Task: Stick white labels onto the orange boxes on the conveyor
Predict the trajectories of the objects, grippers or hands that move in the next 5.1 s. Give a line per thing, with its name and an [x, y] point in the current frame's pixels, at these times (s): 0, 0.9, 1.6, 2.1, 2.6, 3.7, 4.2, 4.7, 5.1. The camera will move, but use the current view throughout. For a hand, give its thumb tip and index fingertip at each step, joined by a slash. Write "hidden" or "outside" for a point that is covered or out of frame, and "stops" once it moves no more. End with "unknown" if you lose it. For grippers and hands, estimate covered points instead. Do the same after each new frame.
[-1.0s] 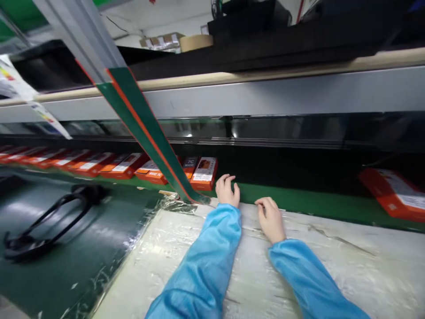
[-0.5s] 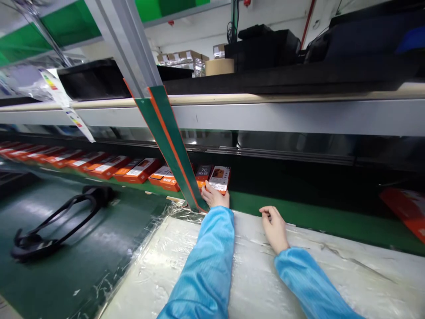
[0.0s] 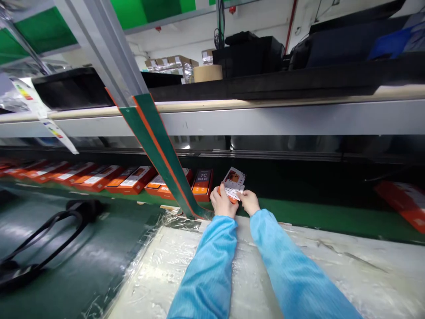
orange product box: [232, 183] [208, 178] [216, 179] [222, 182] [247, 176] [299, 190] stops
orange product box: [166, 186] [166, 186] [166, 186] [166, 186] [166, 186] [214, 184] [215, 184] [215, 184] [217, 179]
white barcode label: [233, 192] [279, 215] [273, 215] [272, 215] [299, 205] [298, 193] stops
white barcode label: hidden hidden hidden hidden [198, 182] [198, 182] [220, 192] [250, 205] [285, 221]
left hand: [234, 199]/[222, 184] [217, 184]/[204, 178] [230, 188]/[215, 178] [237, 195]/[222, 183] [268, 201]/[265, 188] [225, 196]/[207, 187] unknown
right hand: [238, 192]/[241, 197] [280, 223]/[278, 223] [279, 222]/[277, 224] [280, 223]/[278, 224] [315, 213]/[308, 216] [247, 189]/[248, 183] unknown

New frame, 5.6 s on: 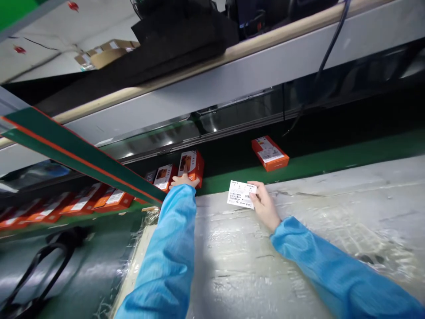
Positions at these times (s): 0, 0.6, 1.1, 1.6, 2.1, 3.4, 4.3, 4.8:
orange product box: [190, 167] [201, 165] [212, 164] [237, 158] [273, 156] stops
orange product box: [163, 177] [163, 177] [163, 177] [163, 177] [163, 177] [207, 169] [190, 170] [198, 171]
white barcode label: [242, 195] [241, 195] [246, 194] [250, 189] [241, 166] [289, 157] stops
white barcode label: hidden hidden [178, 181] [178, 181] [178, 181] [232, 195] [238, 194] [239, 193]
left hand: [199, 178]/[183, 170] [206, 176]/[192, 168] [217, 177]/[204, 168] [237, 180]/[238, 169] [195, 179]/[184, 174] [216, 178]/[199, 173] [199, 175]/[184, 170] [210, 180]/[195, 175]
right hand: [251, 193]/[249, 185] [250, 197]/[247, 188] [254, 195]/[253, 186] [258, 189]/[259, 180] [254, 162]/[256, 151] [249, 193]/[252, 194] stops

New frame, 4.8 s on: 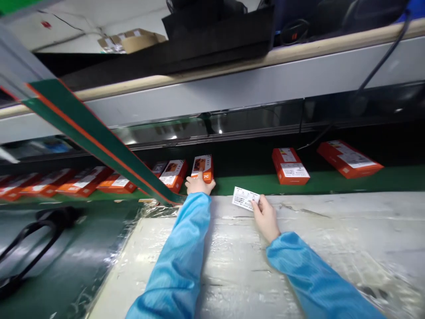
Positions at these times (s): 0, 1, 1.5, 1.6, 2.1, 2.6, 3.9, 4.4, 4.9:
orange product box: [202, 169] [239, 167] [235, 169] stops
orange product box: [173, 175] [173, 175] [173, 175] [168, 175] [181, 174] [165, 163] [197, 170] [229, 177] [283, 166]
orange product box: [124, 183] [124, 183] [124, 183] [124, 183] [124, 183] [124, 183] [124, 183] [124, 183] [161, 176]
white barcode label: [246, 199] [243, 182] [242, 173] stops
white barcode label: [167, 181] [167, 181] [167, 181] [167, 181] [193, 173] [219, 190] [235, 184] [237, 172] [240, 177]
left hand: [213, 181]/[198, 173] [244, 190]/[248, 182] [199, 183]/[181, 176] [199, 183]/[181, 176] [208, 183]/[188, 174] [193, 175]/[184, 167] [216, 185]/[210, 173] [231, 191]/[231, 177] [198, 180]/[185, 172]

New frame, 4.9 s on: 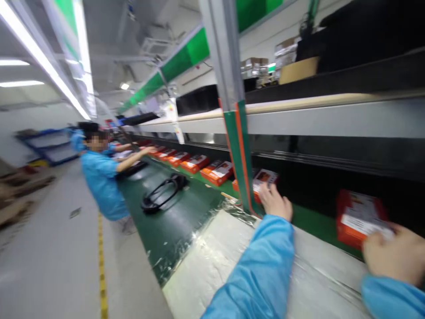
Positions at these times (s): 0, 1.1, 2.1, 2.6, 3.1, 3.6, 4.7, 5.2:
orange product box: [264, 183] [336, 198] [287, 181] [299, 187] [396, 208] [408, 216] stops
orange product box: hidden [274, 175] [274, 175] [274, 175] [274, 175] [274, 175] [275, 181] [333, 197]
white barcode label: [365, 227] outside stops
white barcode label: [262, 187] [333, 205] [366, 225] [376, 228] outside [372, 219] outside outside
white barcode label: hidden hidden hidden [278, 183] [278, 183] [278, 183] [278, 183] [337, 212]
left hand: [286, 199]/[273, 186] [315, 219]/[302, 193] [277, 187]/[264, 180] [283, 200]/[270, 190] [344, 231]/[345, 216] [294, 200]/[290, 190] [277, 192]/[263, 186] [322, 223]/[314, 197]
right hand: [378, 234]/[384, 223] [334, 220]/[339, 219] [342, 224]/[345, 224] [344, 225]/[346, 225] [388, 233]/[393, 226] [364, 218]/[370, 207] [349, 225]/[350, 216] [332, 217]/[334, 218]

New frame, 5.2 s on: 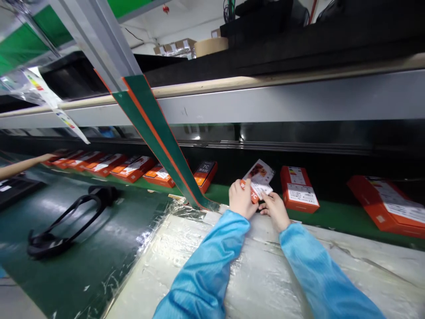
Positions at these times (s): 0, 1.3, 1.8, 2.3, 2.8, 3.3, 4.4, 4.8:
orange product box: [257, 178] [228, 173] [234, 174] [242, 177] [296, 180] [295, 194] stops
orange product box: [166, 175] [166, 175] [166, 175] [166, 175] [166, 175] [166, 175] [214, 175] [224, 177]
white barcode label: [261, 190] [275, 187] [275, 187] [279, 189] [315, 181] [283, 193] [301, 201] [301, 201]
white barcode label: hidden hidden hidden hidden [206, 176] [206, 176] [206, 176] [218, 180]
left hand: [256, 200]/[248, 179] [222, 179]/[213, 168] [228, 184]/[215, 175] [237, 188]/[225, 179] [265, 200]/[269, 184] [224, 183]/[217, 173] [224, 184]/[200, 180] [238, 187]/[214, 178]
right hand: [261, 193]/[263, 192] [268, 193]/[266, 192] [268, 192]/[267, 191] [271, 193]/[271, 194] [305, 185]/[307, 185] [288, 194]/[294, 190] [275, 199]/[277, 189] [273, 199]/[275, 190]

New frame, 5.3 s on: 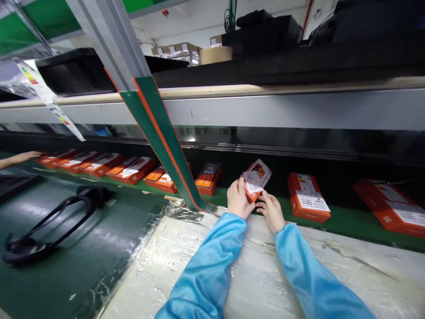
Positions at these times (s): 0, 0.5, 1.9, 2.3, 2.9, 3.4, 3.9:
orange product box: [256, 179] [217, 163] [232, 172] [238, 179] [259, 182] [295, 188] [295, 188]
white barcode label: [253, 183] [266, 190] [264, 191] [267, 192] [278, 194] [286, 196] [302, 197]
left hand: [251, 201]/[241, 176] [222, 183]/[213, 170] [235, 186]/[224, 176] [246, 196]/[234, 184] [271, 205]/[269, 189] [250, 195]/[250, 186] [224, 188]/[205, 180]
right hand: [263, 192]/[262, 194] [267, 195]/[270, 198] [266, 196]/[268, 198] [270, 197]/[273, 199] unknown

